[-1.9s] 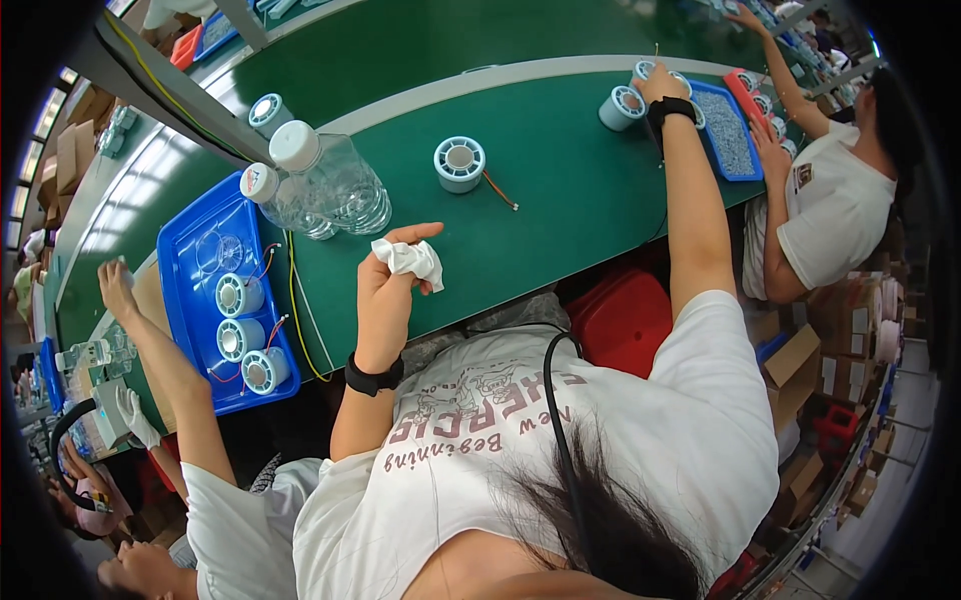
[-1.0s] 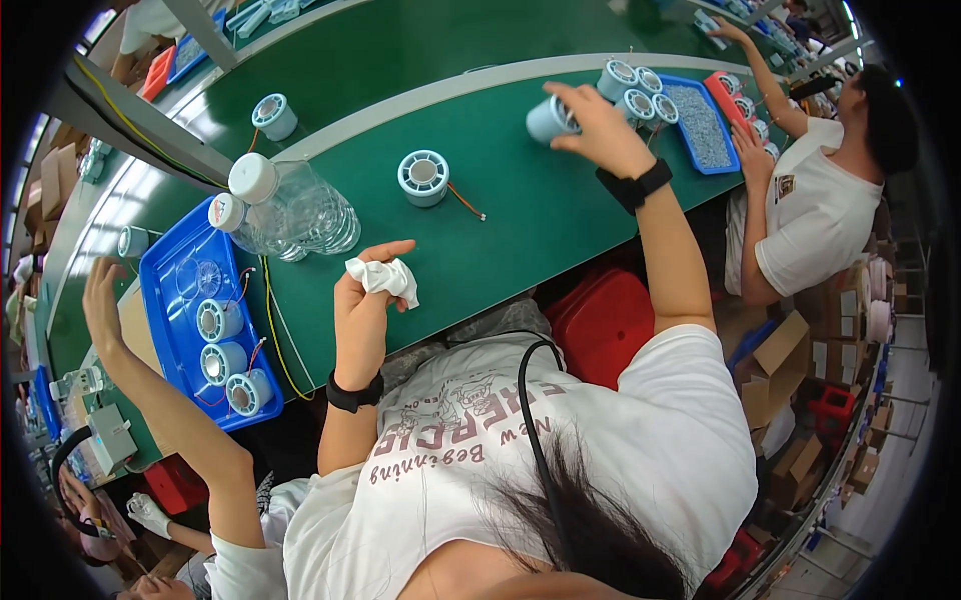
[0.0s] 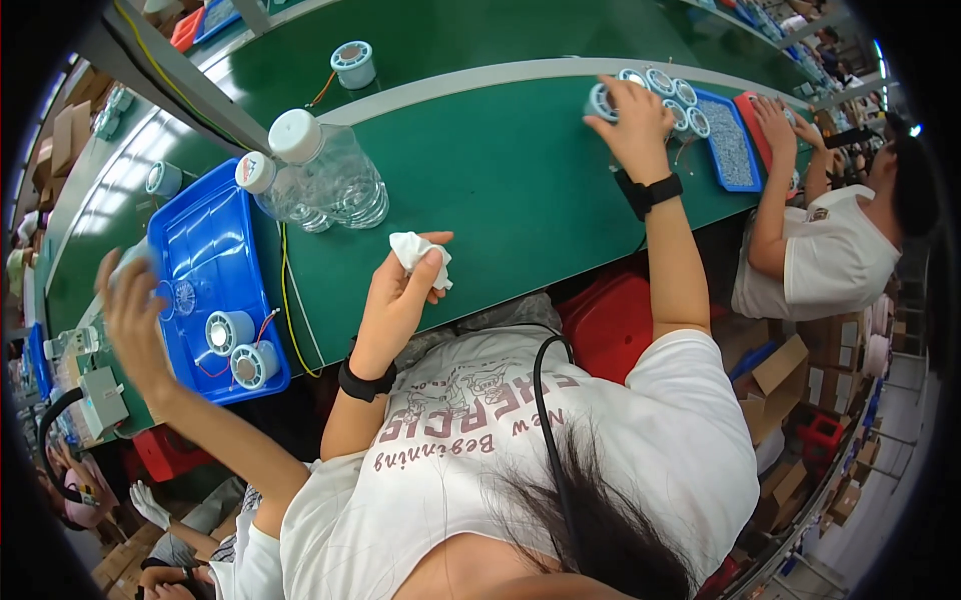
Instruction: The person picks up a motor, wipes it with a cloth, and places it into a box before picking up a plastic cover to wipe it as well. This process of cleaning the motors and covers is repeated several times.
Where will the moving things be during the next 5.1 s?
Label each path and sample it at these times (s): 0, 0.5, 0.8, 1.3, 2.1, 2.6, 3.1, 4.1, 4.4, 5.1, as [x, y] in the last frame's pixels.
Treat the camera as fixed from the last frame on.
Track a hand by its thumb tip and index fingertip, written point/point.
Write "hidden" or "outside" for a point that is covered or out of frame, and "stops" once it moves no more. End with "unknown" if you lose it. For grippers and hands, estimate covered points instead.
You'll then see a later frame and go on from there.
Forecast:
crumpled white cloth: [420, 256] [429, 274] [396, 302] [405, 315] [434, 268] [462, 281] [421, 298] [446, 336] [427, 301] [471, 296]
light blue wired motor: [353, 64] [353, 64] [376, 57] [266, 268] [511, 243] [505, 258] [487, 270] [439, 301] [443, 280] [705, 165]
light blue wired motor: [605, 103] [624, 90] [643, 122] stops
left hand: [437, 256]/[449, 240] [435, 259]/[446, 248] [399, 301]/[416, 262] [470, 298]/[366, 226] [501, 284]/[417, 179] [513, 301]/[481, 217] [497, 311]/[451, 228] [428, 274]/[475, 246] [482, 297]/[452, 211] [510, 279]/[537, 264]
right hand: [587, 123]/[594, 82] [600, 94]/[610, 60] [405, 77]/[396, 35] [486, 152]/[459, 64] [532, 314]/[582, 149] [511, 361]/[568, 136] [517, 339]/[516, 286] [497, 329]/[487, 206] [511, 321]/[492, 203] [684, 157]/[720, 157]

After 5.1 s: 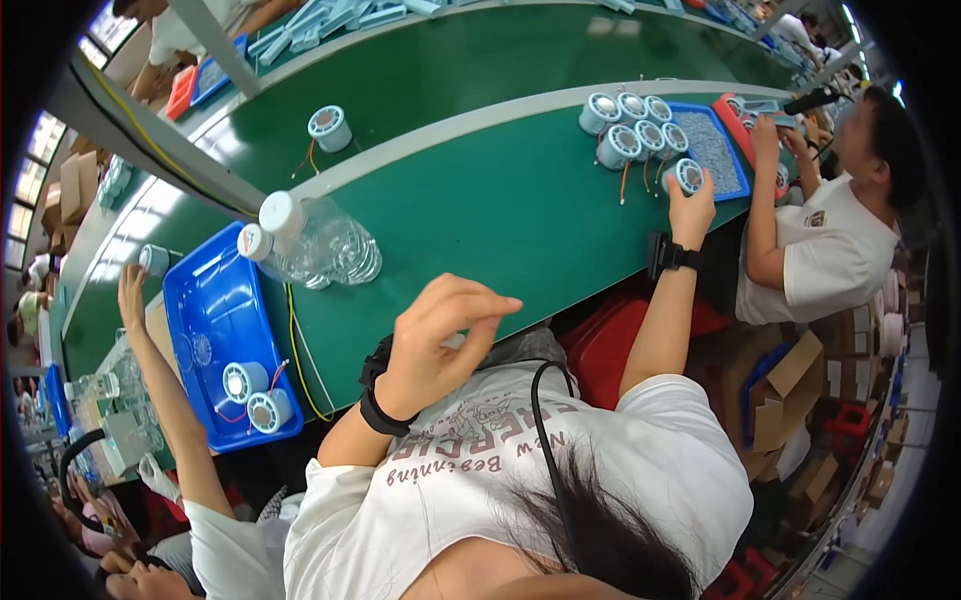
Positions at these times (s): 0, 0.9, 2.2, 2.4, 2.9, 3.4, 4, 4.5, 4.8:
crumpled white cloth: [453, 339] hidden [519, 243] [520, 243] [517, 245] [528, 292] [500, 387] [473, 355] [466, 337]
light blue wired motor: [329, 129] [329, 129] [587, 215] [591, 215] [589, 214] [569, 213] [455, 373] [461, 375] [461, 351]
left hand: [490, 320]/[510, 305] [570, 302]/[580, 282] [563, 269]/[565, 177] [565, 272]/[572, 180] [557, 282]/[575, 190] [545, 222]/[562, 185] [451, 379]/[443, 314] [454, 353]/[462, 341] [452, 322]/[460, 313]
right hand: [666, 174]/[702, 167] [397, 158]/[375, 124] [582, 258]/[621, 168] [586, 268]/[635, 173] [592, 290]/[675, 172] [562, 278]/[641, 170] [503, 363]/[489, 339] [476, 354]/[472, 342] [474, 339]/[467, 328]

